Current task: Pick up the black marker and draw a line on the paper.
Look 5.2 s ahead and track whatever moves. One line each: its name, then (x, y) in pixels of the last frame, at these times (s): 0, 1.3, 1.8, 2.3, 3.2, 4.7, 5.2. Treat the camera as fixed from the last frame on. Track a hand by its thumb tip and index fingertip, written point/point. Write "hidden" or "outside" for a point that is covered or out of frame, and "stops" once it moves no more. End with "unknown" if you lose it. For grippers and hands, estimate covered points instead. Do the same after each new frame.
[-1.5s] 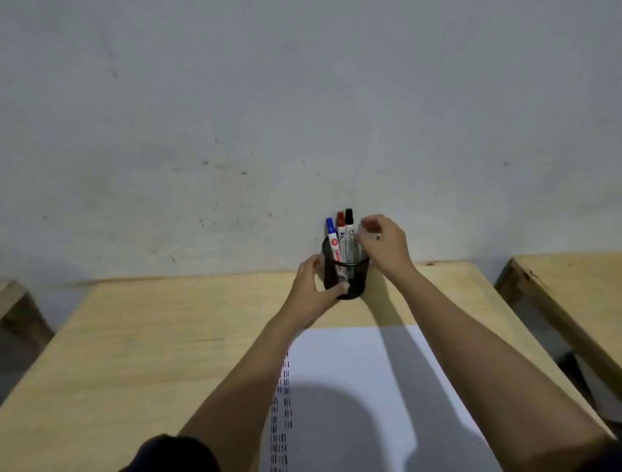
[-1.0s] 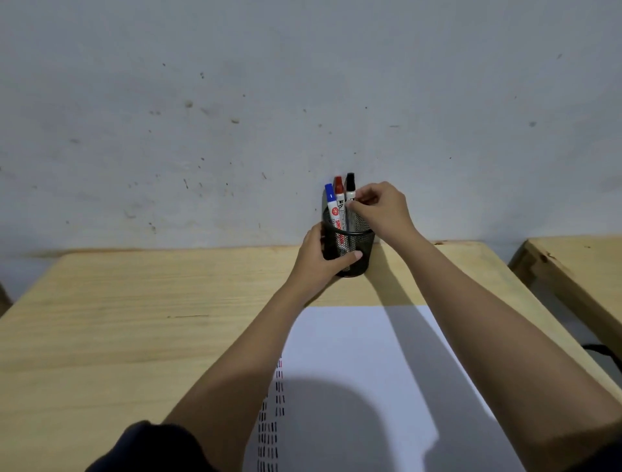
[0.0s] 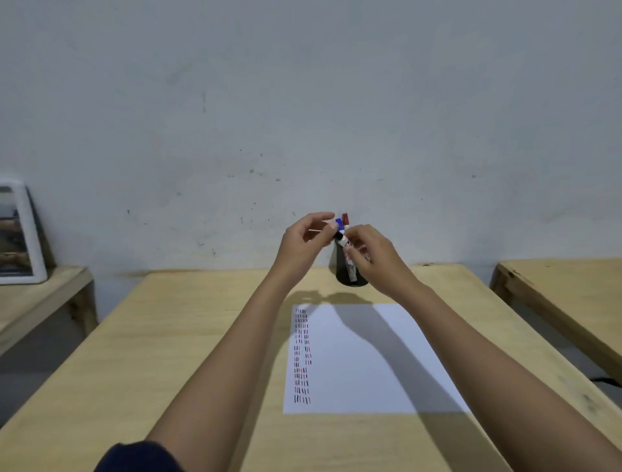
black marker: (354, 249) (369, 262) (366, 284) (346, 280) (333, 281) (362, 278) (367, 275)
black marker cap: (339, 236) (294, 274) (278, 308) (277, 312) (277, 312) (281, 299) (319, 283)
left hand: (334, 225)/(338, 216) (295, 267)/(294, 280) (282, 311)/(278, 314) (313, 343)/(304, 331) (312, 343)/(303, 318) (290, 297)/(296, 299) (317, 280)/(318, 278)
right hand: (346, 244)/(342, 239) (364, 255)/(358, 257) (341, 283)/(347, 284) (321, 290)/(327, 294) (312, 294)/(318, 291) (341, 275)/(339, 277) (342, 274)/(340, 278)

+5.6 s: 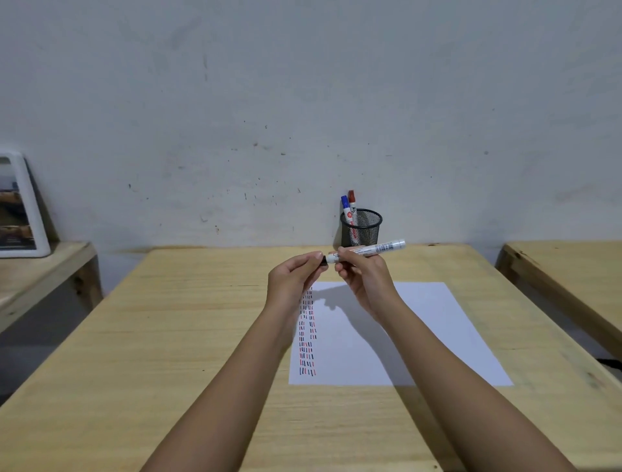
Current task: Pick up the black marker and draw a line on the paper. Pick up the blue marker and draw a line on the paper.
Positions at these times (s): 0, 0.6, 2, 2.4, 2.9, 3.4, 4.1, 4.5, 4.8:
black marker: (363, 252) (350, 253) (371, 200) (367, 212) (362, 226) stops
blue marker: (351, 222) (351, 222) (351, 222) (351, 222) (351, 220) (352, 216) (361, 197) (358, 208) (366, 227)
black marker cap: (323, 261) (311, 257) (377, 189) (365, 202) stops
blue marker cap: (345, 201) (345, 201) (345, 201) (345, 201) (345, 202) (348, 196) (349, 172) (327, 193) (327, 224)
left hand: (323, 256)/(323, 254) (313, 253)/(312, 251) (374, 244)/(355, 225) (371, 245)/(355, 225) (367, 247)/(353, 226) (367, 246)/(351, 229) (338, 169)/(344, 169) (322, 190)/(327, 188) (319, 218)/(324, 214)
right hand: (337, 250)/(333, 252) (346, 252)/(348, 246) (369, 198)/(373, 204) (363, 206)/(365, 202) (349, 216)/(351, 216) (352, 215)/(353, 213) (359, 194)/(358, 189) (366, 214)/(365, 211) (376, 227)/(381, 226)

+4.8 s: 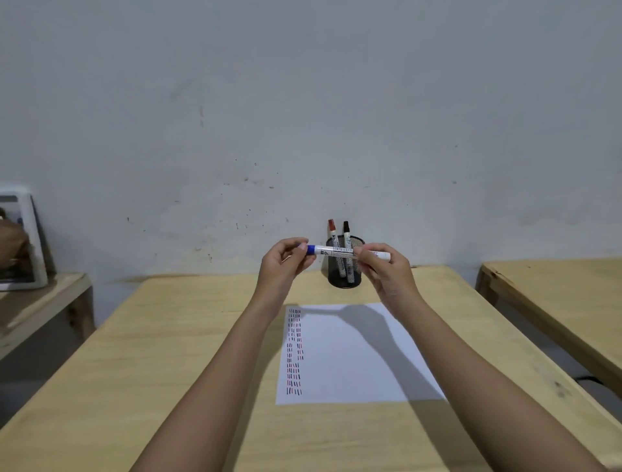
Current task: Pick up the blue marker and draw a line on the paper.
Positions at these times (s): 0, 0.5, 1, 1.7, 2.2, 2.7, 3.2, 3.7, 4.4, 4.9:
blue marker: (346, 252) (358, 266) (355, 286) (333, 279) (325, 281) (324, 281) (323, 281) (342, 277) (357, 271) (354, 273)
blue marker cap: (310, 250) (296, 263) (266, 305) (271, 308) (271, 308) (271, 308) (271, 308) (271, 308) (304, 279) (319, 280)
left hand: (303, 245)/(308, 241) (291, 254)/(299, 269) (270, 306)/(266, 314) (300, 328)/(296, 315) (299, 332)/(295, 320) (299, 331)/(295, 314) (300, 330)/(295, 311) (281, 306)/(276, 293) (302, 276)/(303, 273) (318, 275)/(318, 272)
right hand: (354, 251)/(359, 251) (358, 257)/(354, 261) (336, 284)/(344, 283) (311, 288)/(318, 288) (307, 294)/(313, 290) (305, 293)/(313, 290) (307, 293)/(314, 291) (326, 273)/(324, 276) (336, 269)/(334, 271) (332, 271)/(333, 273)

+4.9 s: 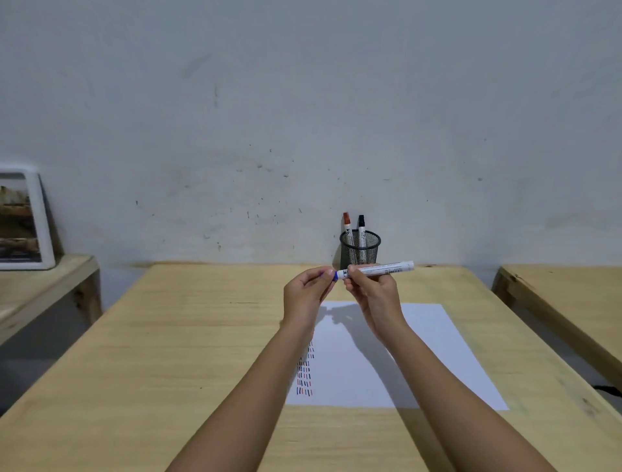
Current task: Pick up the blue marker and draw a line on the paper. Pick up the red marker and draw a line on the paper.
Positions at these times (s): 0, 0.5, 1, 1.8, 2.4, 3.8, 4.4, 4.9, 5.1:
blue marker: (371, 271) (353, 271) (364, 259) (374, 237) stops
red marker: (350, 240) (350, 240) (350, 240) (350, 240) (350, 240) (359, 211) (368, 230) (361, 230) (353, 241)
blue marker cap: (334, 276) (321, 259) (361, 228) (378, 220) stops
red marker cap: (346, 218) (346, 218) (346, 218) (346, 218) (346, 218) (361, 185) (354, 221) (323, 224) (319, 238)
left hand: (333, 272)/(333, 268) (317, 255)/(315, 250) (361, 218)/(362, 215) (368, 264)/(353, 246) (366, 263)/(352, 245) (346, 246)/(339, 236) (354, 217)/(353, 220) (315, 224)/(317, 223) (310, 238)/(312, 237)
right hand: (348, 267)/(349, 270) (364, 275)/(360, 268) (356, 255)/(356, 249) (371, 229)/(375, 233) (371, 211)/(376, 202) (360, 191)/(359, 183) (360, 231)/(353, 222) (375, 230)/(377, 227) (376, 243)/(380, 238)

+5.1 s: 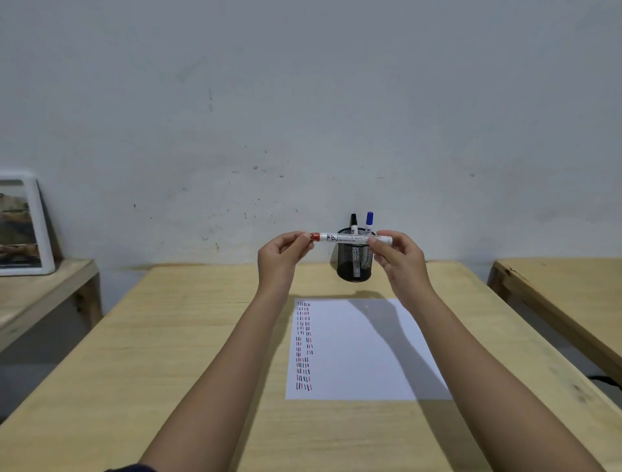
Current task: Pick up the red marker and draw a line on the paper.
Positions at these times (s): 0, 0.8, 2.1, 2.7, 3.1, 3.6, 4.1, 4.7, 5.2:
red marker: (349, 238) (374, 252) (351, 274) (339, 271) (335, 273) (333, 272) (343, 273) (363, 265) (375, 262)
red marker cap: (315, 236) (301, 252) (278, 297) (278, 299) (278, 299) (278, 299) (278, 299) (302, 283) (330, 267)
left hand: (306, 237)/(308, 235) (299, 251)/(304, 257) (281, 302)/(278, 299) (308, 327)/(304, 316) (308, 327)/(304, 315) (308, 326)/(303, 313) (307, 323)/(303, 309) (303, 284)/(302, 278) (326, 268)/(328, 261)
right hand: (371, 240)/(375, 235) (372, 246)/(368, 249) (324, 277)/(329, 279) (315, 282)/(324, 278) (316, 287)/(324, 284) (314, 285)/(323, 284) (319, 279)/(330, 275) (341, 260)/(343, 263) (351, 256)/(354, 259)

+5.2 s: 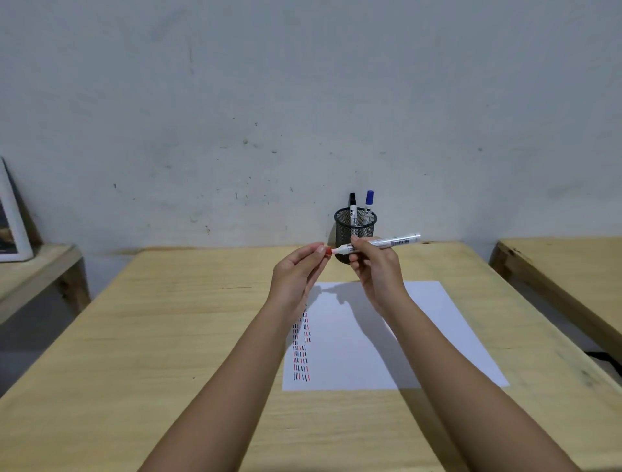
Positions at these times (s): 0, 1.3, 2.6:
red marker: (376, 244) (338, 245) (348, 218)
red marker cap: (328, 251) (321, 214) (349, 198)
left hand: (324, 251)/(325, 244) (320, 209)/(318, 202) (364, 243)/(349, 226)
right hand: (351, 238)/(354, 241) (338, 256)/(338, 243) (346, 205)/(348, 199)

